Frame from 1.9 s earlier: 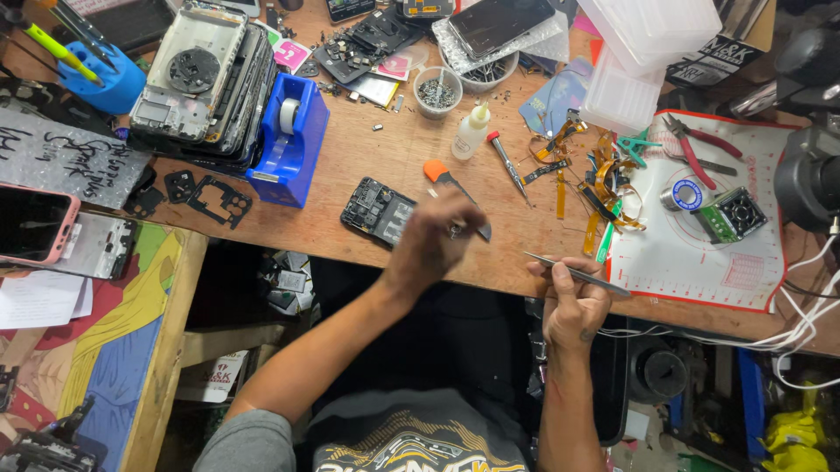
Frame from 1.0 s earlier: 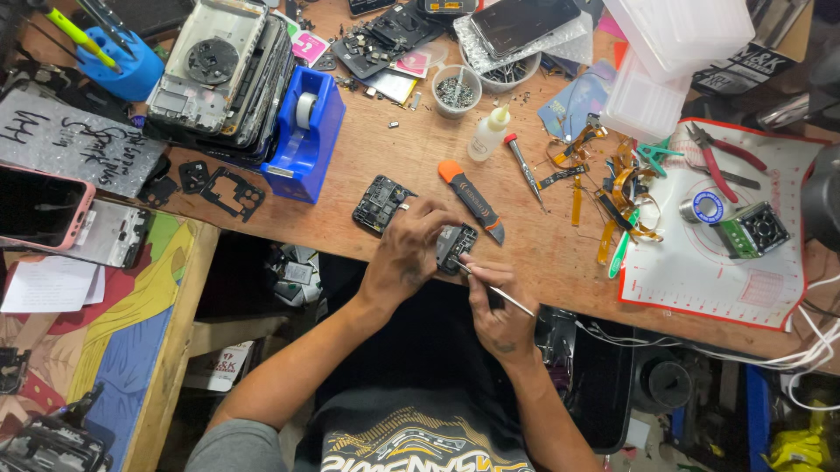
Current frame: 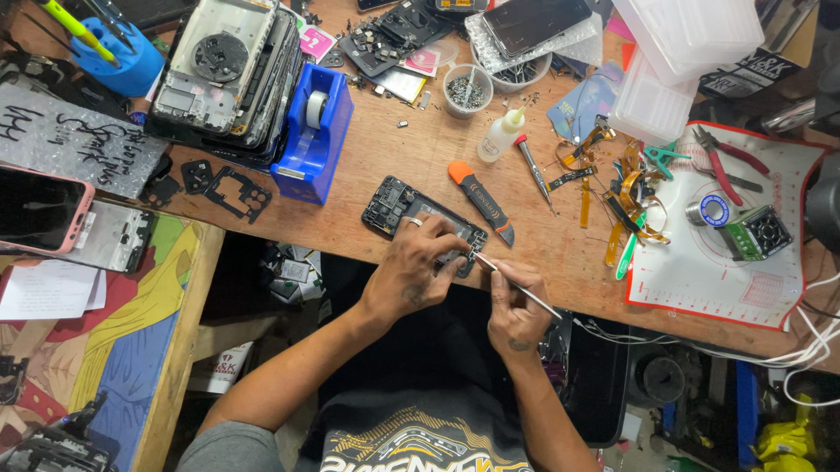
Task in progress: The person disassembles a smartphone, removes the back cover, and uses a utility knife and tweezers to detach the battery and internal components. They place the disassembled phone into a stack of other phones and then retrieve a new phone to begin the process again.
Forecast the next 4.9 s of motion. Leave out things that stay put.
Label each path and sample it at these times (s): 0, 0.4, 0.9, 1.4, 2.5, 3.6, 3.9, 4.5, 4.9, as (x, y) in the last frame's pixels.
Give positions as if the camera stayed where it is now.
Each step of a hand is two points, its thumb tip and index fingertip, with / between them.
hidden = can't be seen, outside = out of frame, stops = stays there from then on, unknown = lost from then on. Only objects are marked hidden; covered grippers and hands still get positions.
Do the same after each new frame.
metal tweezers: (518, 286) (527, 286) (545, 283) (509, 296) (482, 297) (504, 312) stops
left hand: (460, 261)/(465, 248) (460, 253)/(456, 252) (476, 322)/(451, 316) (439, 247)/(455, 226) (434, 245)/(449, 201) (466, 268)/(464, 246) (465, 267)/(465, 260) (394, 122)/(395, 119) (400, 148)/(406, 135)
right hand: (496, 272)/(501, 266) (504, 275)/(506, 268) (520, 271)/(520, 267) (481, 278)/(484, 271) (473, 281)/(475, 287) (486, 283)/(494, 285) (486, 285)/(494, 288) (483, 286)/(491, 290) (488, 285)/(497, 286)

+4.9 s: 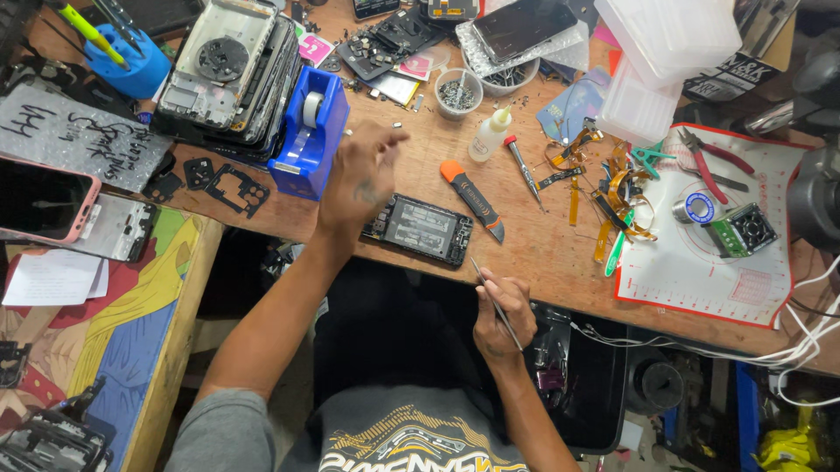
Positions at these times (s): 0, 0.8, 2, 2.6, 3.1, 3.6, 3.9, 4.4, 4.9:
opened black smartphone: (413, 227) (420, 230) (416, 249) (414, 226) (406, 223) stops
metal tweezers: (497, 305) (528, 278) hidden (534, 208) stops
orange and black utility knife: (472, 199) (472, 199) (465, 196) (519, 196) (489, 209) (487, 190) stops
left hand: (395, 149)/(401, 138) (424, 264)/(388, 183) (409, 226)/(388, 186) (434, 247)/(410, 187) (431, 255)/(428, 193) stops
right hand: (480, 284)/(489, 285) (505, 269)/(515, 264) (496, 215)/(511, 197) (487, 218)/(504, 210) (463, 228)/(472, 221) (462, 215)/(475, 209) (460, 211)/(476, 195) (461, 208)/(482, 197) (457, 207)/(475, 206)

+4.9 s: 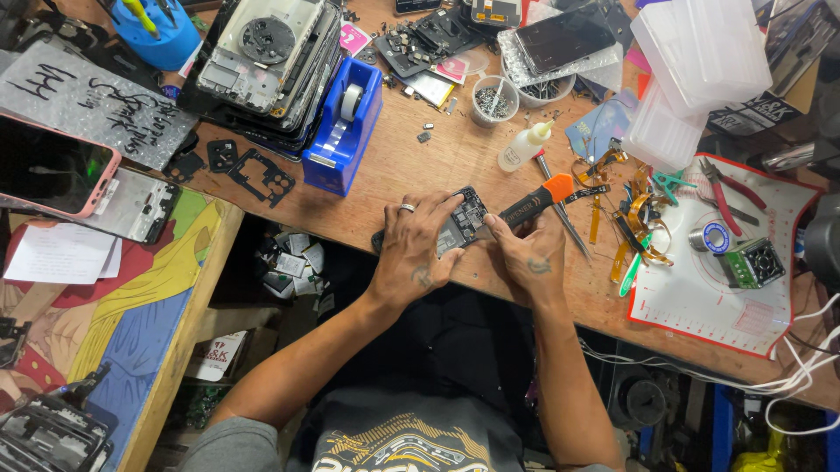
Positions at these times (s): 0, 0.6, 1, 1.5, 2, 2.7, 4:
orange and black utility knife: (533, 205) (535, 215) (525, 283) (519, 275) (517, 247) (523, 264) (516, 270)
right hand: (487, 216)/(504, 216) (493, 230)/(504, 224) (490, 269)/(500, 255) (483, 260)/(494, 249) (479, 245)/(491, 235) (493, 263)/(496, 243) (479, 260)/(491, 243)

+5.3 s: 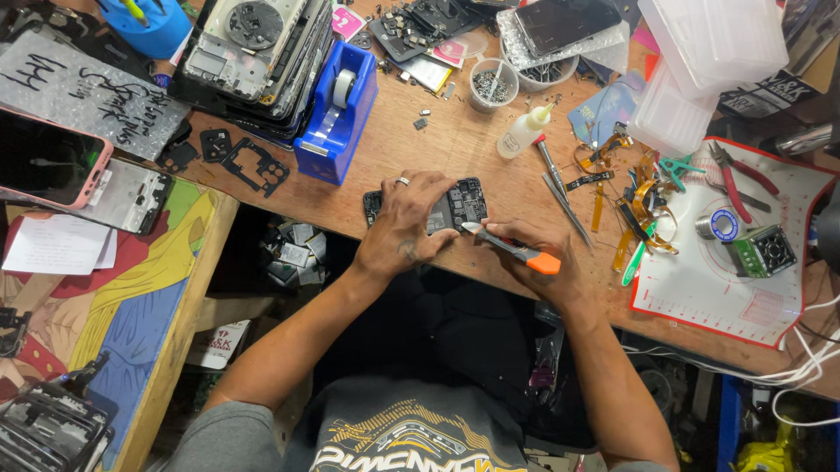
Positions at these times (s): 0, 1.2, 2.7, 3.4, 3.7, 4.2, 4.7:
opened black smartphone: (425, 210) (426, 212) (423, 213) (424, 211) (422, 212) (420, 211) (411, 185)
orange and black utility knife: (516, 250) (516, 261) (461, 243) (499, 191) (498, 195) (520, 204) (531, 196)
left hand: (456, 240)/(452, 182) (457, 242)/(453, 183) (457, 240)/(452, 185) (456, 239)/(451, 182) (457, 241)/(451, 183) (452, 244)/(444, 180) (423, 229)/(436, 175)
right hand: (499, 248)/(491, 227) (496, 260)/(492, 239) (463, 238)/(459, 219) (488, 213)/(485, 193) (487, 215)/(496, 195) (526, 225)/(541, 204) (540, 188)/(575, 160)

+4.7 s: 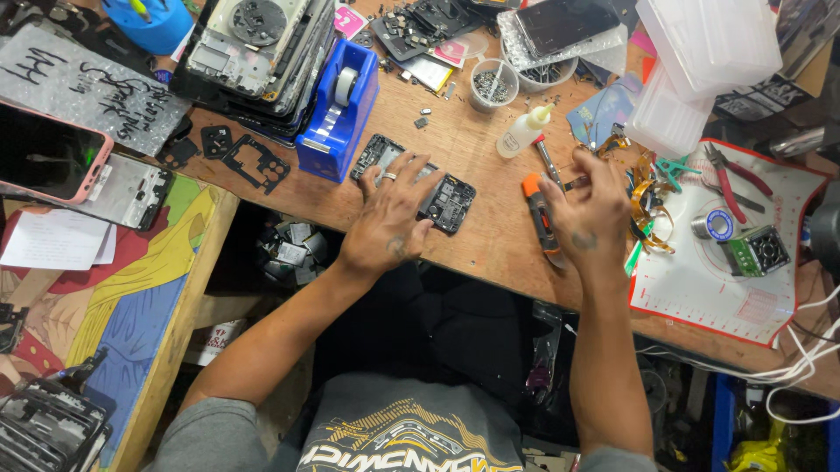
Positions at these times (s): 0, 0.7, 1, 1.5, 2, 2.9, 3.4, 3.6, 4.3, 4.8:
opened black smartphone: (413, 184) (420, 187) (417, 188) (416, 188) (414, 187) (419, 187) (437, 182) (437, 187) (428, 184) (423, 185)
orange and black utility knife: (542, 220) (542, 220) (542, 220) (542, 220) hidden hidden (555, 203) (553, 205) (517, 218) (496, 215)
small squeeze bottle with yellow nozzle: (522, 134) (522, 218) (512, 214) (509, 211) (500, 189) (506, 149) stops
left hand: (425, 228)/(439, 174) (432, 226)/(428, 205) (432, 224)/(424, 215) (431, 224)/(422, 217) (431, 222)/(423, 215) (425, 166)/(429, 153) (434, 158)/(437, 159) (438, 173)/(439, 169) (435, 179)/(436, 159) (431, 180)/(432, 159)
right hand: (542, 188)/(576, 160) (516, 236)/(519, 200) (513, 232)/(513, 197) (509, 228)/(508, 196) (509, 197)/(495, 174) (491, 163)/(513, 136) (536, 230)/(559, 206) (542, 224)/(554, 203) (484, 212)/(500, 197) (476, 214)/(486, 199)

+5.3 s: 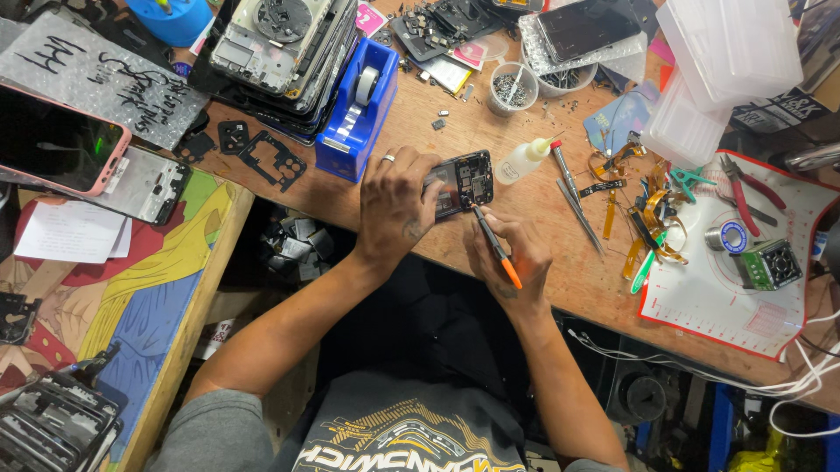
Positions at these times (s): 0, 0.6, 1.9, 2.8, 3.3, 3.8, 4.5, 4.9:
opened black smartphone: (434, 187) (446, 192) (438, 197) (433, 198) (433, 202) stops
orange and black utility knife: (496, 246) (535, 214) (543, 246) (522, 219) (489, 228) (537, 227) (555, 239) (551, 237)
left hand: (441, 183)/(438, 166) (454, 177)/(448, 173) (450, 177)/(446, 173) (444, 177)/(437, 173) (443, 182)/(439, 174) (488, 216)/(483, 215) (495, 218)/(487, 225) (493, 221)/(483, 228)
right hand: (470, 224)/(491, 223) (495, 212)/(504, 206) (517, 231)/(505, 220) (496, 212)/(499, 200) (479, 225)/(478, 214) (501, 228)/(499, 220) (509, 230)/(511, 218) (499, 233)/(510, 222)

